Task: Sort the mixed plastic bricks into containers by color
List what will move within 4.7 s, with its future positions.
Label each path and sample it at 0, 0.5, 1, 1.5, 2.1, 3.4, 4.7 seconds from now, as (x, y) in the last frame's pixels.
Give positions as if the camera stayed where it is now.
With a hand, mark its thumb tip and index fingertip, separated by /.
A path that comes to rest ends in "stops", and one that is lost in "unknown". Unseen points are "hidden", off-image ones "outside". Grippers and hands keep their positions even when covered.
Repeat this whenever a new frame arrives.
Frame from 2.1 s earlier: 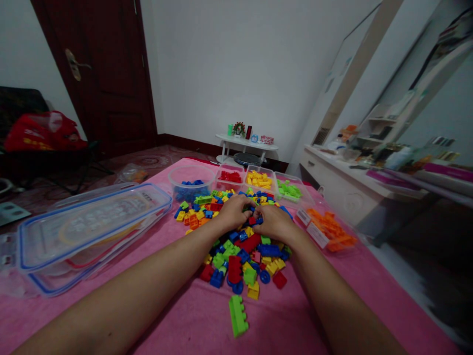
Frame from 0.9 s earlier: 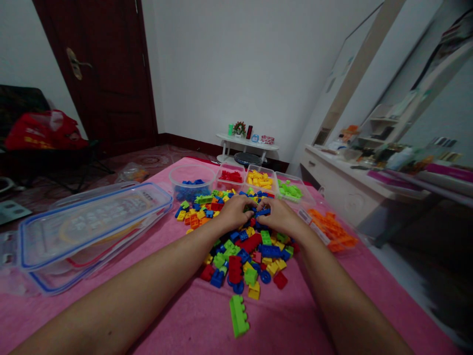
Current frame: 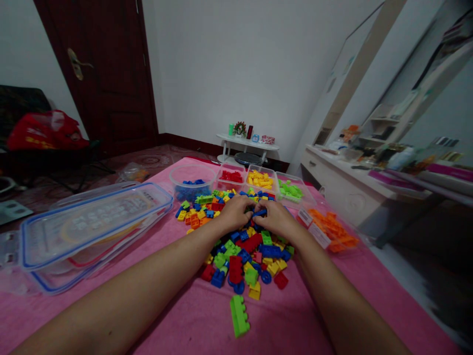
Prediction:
right hand: (257, 217)/(255, 213) (255, 217)/(255, 214) (255, 217)/(254, 214) (254, 217)/(254, 214) (254, 217)/(253, 214) (254, 217)/(254, 214) (268, 215)/(264, 213)

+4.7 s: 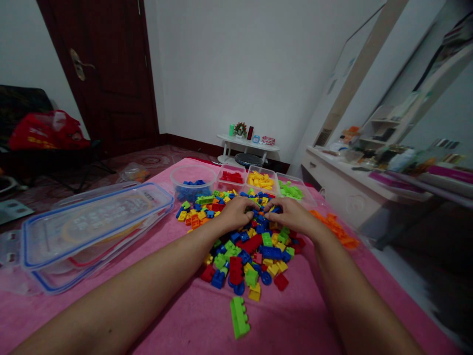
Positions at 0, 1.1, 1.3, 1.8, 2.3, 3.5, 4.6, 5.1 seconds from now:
handful of blue bricks: hidden hidden hidden (237, 198) (236, 197) (236, 182) hidden hidden
left hand: (251, 213)/(259, 210) (256, 190)/(260, 190) (258, 183)/(266, 196) (245, 185)/(248, 187) (246, 187)/(248, 187) (240, 173)/(241, 176) (220, 174)/(220, 174) (243, 203)/(244, 199)
right hand: (268, 216)/(265, 214) (262, 228)/(258, 227) (261, 207)/(256, 199) (249, 223)/(241, 220) (252, 222)/(245, 217) (243, 200)/(244, 190) (220, 240)/(217, 215) (257, 216)/(250, 213)

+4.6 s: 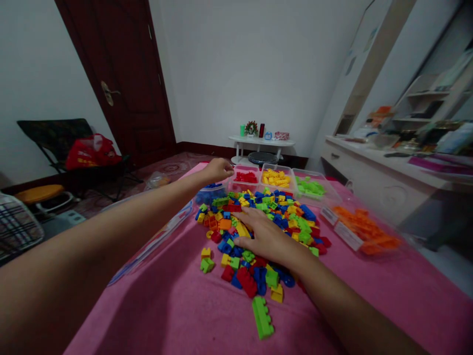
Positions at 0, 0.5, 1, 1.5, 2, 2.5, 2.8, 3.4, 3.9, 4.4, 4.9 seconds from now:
long red brick: hidden hidden hidden hidden hidden hidden (256, 232) (253, 195) (266, 205) (264, 212) (257, 218)
red brick: hidden hidden hidden hidden hidden (273, 208) (274, 201) (265, 219) (281, 192) (266, 194) (267, 206)
left hand: (233, 175)/(233, 176) (259, 203)/(259, 199) (252, 210)/(253, 197) (256, 211)/(258, 197) (259, 203)/(256, 208) (257, 199)/(258, 200) (251, 229)/(264, 228) (257, 194)/(256, 196) (266, 191)/(274, 204) (263, 187)/(277, 204) unknown
right hand: (237, 241)/(233, 216) (273, 215)/(266, 213) (281, 188)/(281, 189) (286, 189)/(284, 185) (278, 254)/(264, 235) (273, 212)/(271, 205) (273, 208)/(277, 212) (271, 226)/(264, 224) (272, 201)/(270, 192) (271, 195)/(268, 184) (275, 195)/(275, 185)

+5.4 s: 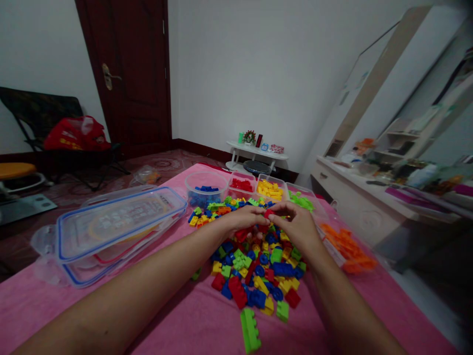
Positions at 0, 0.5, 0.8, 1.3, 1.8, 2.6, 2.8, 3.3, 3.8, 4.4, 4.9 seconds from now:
red brick: (268, 214) (229, 157) (229, 162) (262, 178) (253, 185) hidden hidden hidden hidden hidden hidden
left hand: (273, 223)/(273, 221) (235, 164)/(231, 163) (235, 167)/(233, 170) (264, 182)/(259, 184) (259, 191)/(249, 192) (252, 199)/(257, 194) (261, 217)/(265, 212) (262, 219)/(264, 210) (261, 218)/(267, 209) (270, 211)/(274, 198) (270, 210)/(273, 198)
right hand: (270, 214)/(271, 211) (272, 209)/(271, 205) (271, 209)/(270, 206) (293, 199)/(292, 197) (288, 203)/(287, 202) (294, 211)/(292, 211) (291, 229)/(292, 226) (286, 235)/(286, 228) (290, 237)/(282, 229) (271, 220)/(266, 205) (272, 220)/(276, 216)

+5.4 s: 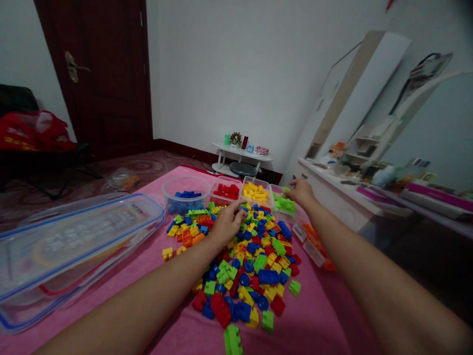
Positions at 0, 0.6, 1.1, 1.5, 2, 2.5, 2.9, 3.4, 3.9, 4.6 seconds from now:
small yellow brick: hidden hidden (265, 215) (265, 217) (265, 220) (256, 223) (258, 191) hidden hidden hidden
left hand: (244, 212)/(249, 202) (243, 217)/(251, 213) (249, 232)/(258, 223) (251, 227)/(254, 223) (249, 219)/(251, 214) (250, 217)/(251, 211) (245, 212)/(250, 211) (245, 214)/(251, 212) (254, 237)/(261, 230) (249, 235)/(252, 233)
right hand: (284, 191)/(289, 184) (261, 221)/(255, 212) (267, 219)/(262, 210) (270, 220)/(262, 211) (262, 227)/(262, 218) (249, 227)/(245, 222) (259, 198)/(261, 192) (274, 220)/(270, 214) (270, 221)/(269, 221) (256, 227)/(247, 215)

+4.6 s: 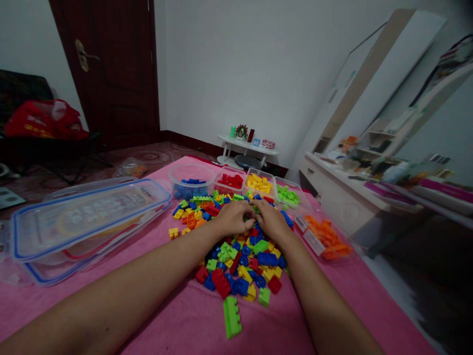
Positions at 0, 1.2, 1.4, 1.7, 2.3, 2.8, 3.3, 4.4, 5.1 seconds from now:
red brick: hidden hidden hidden hidden hidden hidden hidden (265, 204) (258, 226)
left hand: (251, 221)/(254, 220) (256, 205)/(261, 196) (256, 205)/(261, 195) (257, 204)/(260, 191) (248, 193)/(255, 189) (238, 166)/(246, 163) (213, 196)/(217, 192) (253, 207)/(253, 204) (226, 236)/(233, 234)
right hand: (258, 215)/(250, 204) (250, 215)/(245, 216) (248, 212)/(246, 214) (254, 204)/(253, 208) (263, 189)/(264, 183) (207, 258)/(200, 244) (244, 228)/(239, 232) (263, 210)/(258, 200) (256, 233)/(252, 222)

